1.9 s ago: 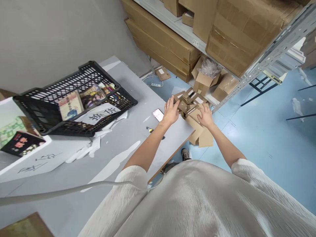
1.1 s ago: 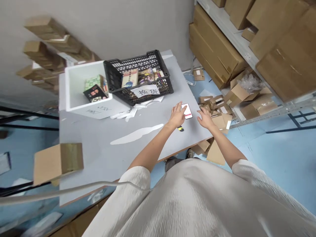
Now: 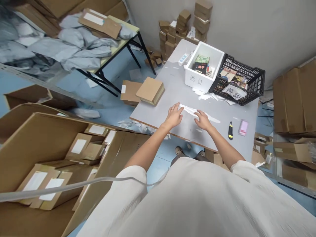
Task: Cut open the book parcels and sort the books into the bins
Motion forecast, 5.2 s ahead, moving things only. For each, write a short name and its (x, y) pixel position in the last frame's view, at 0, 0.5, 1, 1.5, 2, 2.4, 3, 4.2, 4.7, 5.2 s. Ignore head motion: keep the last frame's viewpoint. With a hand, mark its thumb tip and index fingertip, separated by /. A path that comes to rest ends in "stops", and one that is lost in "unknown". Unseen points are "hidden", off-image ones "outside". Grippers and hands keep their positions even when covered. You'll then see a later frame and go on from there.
small taped cardboard parcel: (151, 92) (151, 92) (151, 92) (150, 93) (155, 97) (172, 101) (204, 112) (208, 111) (205, 115) (207, 116)
left hand: (181, 115)/(184, 108) (162, 114)/(163, 106) (154, 112)/(155, 104) (152, 108)/(151, 102) (153, 106)/(148, 99) (161, 107)/(162, 100) (192, 114)/(197, 111) (201, 105)/(199, 101) (199, 112)/(197, 105) (201, 110)/(202, 104)
right hand: (195, 119)/(193, 114) (178, 118)/(175, 114) (172, 110)/(169, 106) (159, 93)/(158, 87) (165, 94)/(165, 92) (182, 104)/(182, 101) (213, 120)/(213, 117) (221, 112)/(223, 111) (217, 119)/(220, 116) (216, 116)/(220, 111)

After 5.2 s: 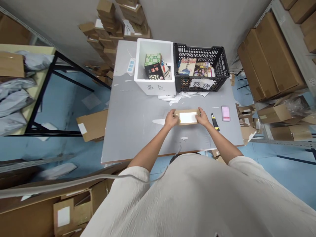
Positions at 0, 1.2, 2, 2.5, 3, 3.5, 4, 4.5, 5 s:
small taped cardboard parcel: (187, 117) (186, 118) (187, 115) (184, 114) (174, 113) (165, 116) (187, 112) (193, 110) (186, 115)
right hand: (195, 116)/(197, 107) (194, 114)/(197, 107) (200, 116)/(200, 117) (196, 114)/(197, 110) (181, 115)/(181, 111) (173, 119)/(172, 115) (194, 116)/(193, 112) (201, 114)/(201, 109) (195, 119)/(194, 116)

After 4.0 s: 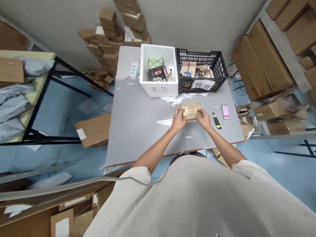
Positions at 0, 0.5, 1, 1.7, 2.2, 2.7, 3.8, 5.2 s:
small taped cardboard parcel: (191, 111) (196, 109) (189, 114) stops
black and yellow utility knife: (216, 120) (216, 120) (216, 120) (216, 120) (214, 119) (215, 119) (189, 115) (191, 114)
left hand: (184, 117)/(185, 110) (199, 116)/(200, 111) (181, 119)/(181, 114) (185, 123)/(186, 119) (184, 123)/(186, 120) (184, 123)/(186, 120) (185, 129)/(189, 121) (184, 128)/(188, 122)
right hand: (197, 115)/(196, 111) (205, 112)/(204, 107) (198, 118)/(197, 115) (204, 122)/(201, 119) (215, 125)/(214, 122) (214, 125)/(215, 121) (188, 116)/(188, 117) (193, 115)/(194, 115)

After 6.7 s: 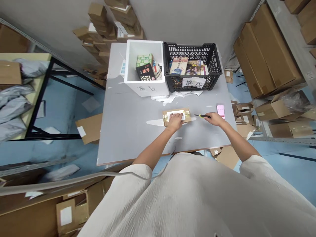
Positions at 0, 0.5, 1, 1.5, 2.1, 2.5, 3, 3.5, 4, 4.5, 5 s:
black and yellow utility knife: (204, 116) (197, 117) (192, 117) (195, 122) (195, 122) (193, 121) (201, 116) (183, 112) (188, 117) (193, 117) (192, 119)
left hand: (181, 122)/(182, 116) (178, 125)/(181, 119) (177, 126)/(181, 119) (177, 125)/(181, 119) (178, 119)/(180, 112) (178, 118)/(181, 111) (179, 118)/(181, 112) (173, 125)/(173, 119) (174, 122)/(175, 120) (187, 123)/(184, 115) (179, 127)/(185, 117)
right hand: (205, 117)/(204, 118) (198, 118)/(197, 119) (195, 117)/(194, 118) (197, 123)/(197, 125) (196, 124)/(194, 121) (195, 124)/(194, 119) (201, 121)/(201, 116) (185, 117)/(184, 112) (187, 121)/(188, 118) (192, 120)/(193, 119) (191, 121)/(193, 121)

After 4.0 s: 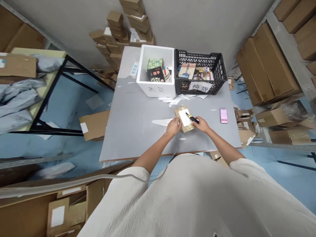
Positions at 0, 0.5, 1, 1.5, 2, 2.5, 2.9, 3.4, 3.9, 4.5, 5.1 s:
black and yellow utility knife: (193, 118) (198, 119) (197, 120) (202, 120) (203, 120) (200, 119) (201, 121) (203, 123) (206, 121) (201, 123) (201, 123)
left hand: (180, 123)/(180, 121) (192, 124)/(189, 116) (184, 127)/(190, 118) (188, 127)/(190, 121) (188, 127)/(191, 121) (188, 127)/(191, 121) (188, 127)/(191, 122) (188, 128)/(191, 122) (188, 124)/(191, 116) (187, 120)/(190, 111) (188, 120)/(191, 112)
right hand: (193, 122)/(193, 119) (197, 122)/(198, 120) (196, 123)/(198, 123) (201, 121)/(201, 124) (205, 121)/(203, 121) (203, 118)/(200, 118) (205, 121)/(202, 121) (205, 124)/(202, 125) (208, 123)/(206, 124) (203, 127)/(201, 121) (202, 126)/(200, 120)

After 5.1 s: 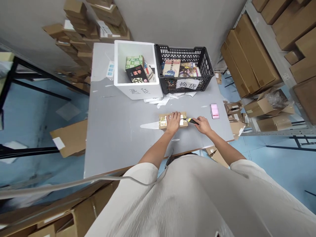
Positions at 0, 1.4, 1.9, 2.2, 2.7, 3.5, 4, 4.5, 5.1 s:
small taped cardboard parcel: (173, 121) (174, 121) (173, 121) (173, 122) (175, 121) (180, 126) (179, 121) (181, 127) (181, 119)
black and yellow utility knife: (193, 121) (196, 121) (192, 120) (199, 115) (195, 119) (194, 115) (192, 120) (195, 116) (195, 114)
left hand: (179, 120)/(181, 112) (179, 118)/(181, 114) (179, 118)/(181, 114) (179, 118)/(180, 114) (175, 128)/(170, 118) (171, 124)/(166, 117) (172, 132)/(165, 119) (171, 129)/(167, 123) (171, 125)/(170, 118)
right hand: (194, 124)/(192, 119) (197, 123)/(194, 118) (195, 122)/(192, 117) (201, 118)/(200, 113) (194, 123)/(194, 119) (192, 119)/(193, 116) (191, 123)/(192, 121) (194, 120)/(195, 119) (193, 117)/(195, 114)

